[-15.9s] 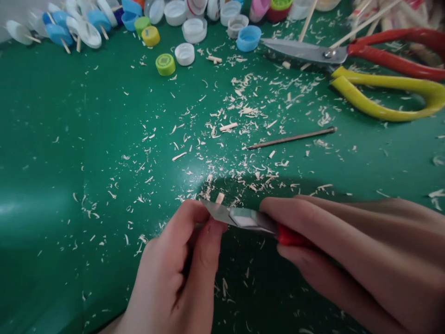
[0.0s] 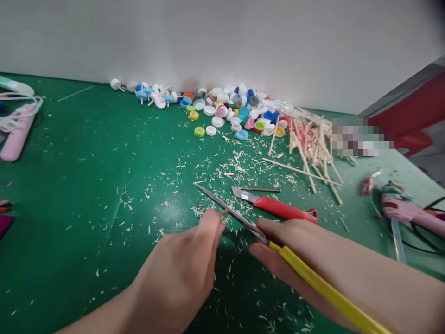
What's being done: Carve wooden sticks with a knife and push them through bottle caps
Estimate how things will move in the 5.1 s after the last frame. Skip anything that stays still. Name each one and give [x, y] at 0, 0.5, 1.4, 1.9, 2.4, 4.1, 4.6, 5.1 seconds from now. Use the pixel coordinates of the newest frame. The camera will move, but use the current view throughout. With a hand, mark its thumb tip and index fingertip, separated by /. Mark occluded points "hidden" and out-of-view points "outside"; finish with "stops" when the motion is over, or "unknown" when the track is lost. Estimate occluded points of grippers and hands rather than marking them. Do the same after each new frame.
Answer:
red-handled craft knife: [275, 206] [275, 206] [271, 202] [282, 200] [273, 227] hidden hidden [252, 219]
thin wooden stick: [223, 215] [219, 212] [225, 222] [164, 203] [184, 177] [200, 166] [186, 151] [204, 158]
scissors with red and yellow handles: [278, 249] [309, 215] [279, 176] stops
left hand: [213, 230]/[220, 232] [216, 217]/[210, 234] [218, 222]/[221, 224] [173, 209]/[202, 203] [196, 202]/[210, 208] [221, 183]/[206, 187] [204, 170]/[181, 170] [215, 185]/[197, 181]
right hand: [250, 239]/[264, 255] [280, 212]/[295, 232] [278, 219]/[275, 204] [283, 210]/[274, 200] [279, 231]/[261, 217] unknown

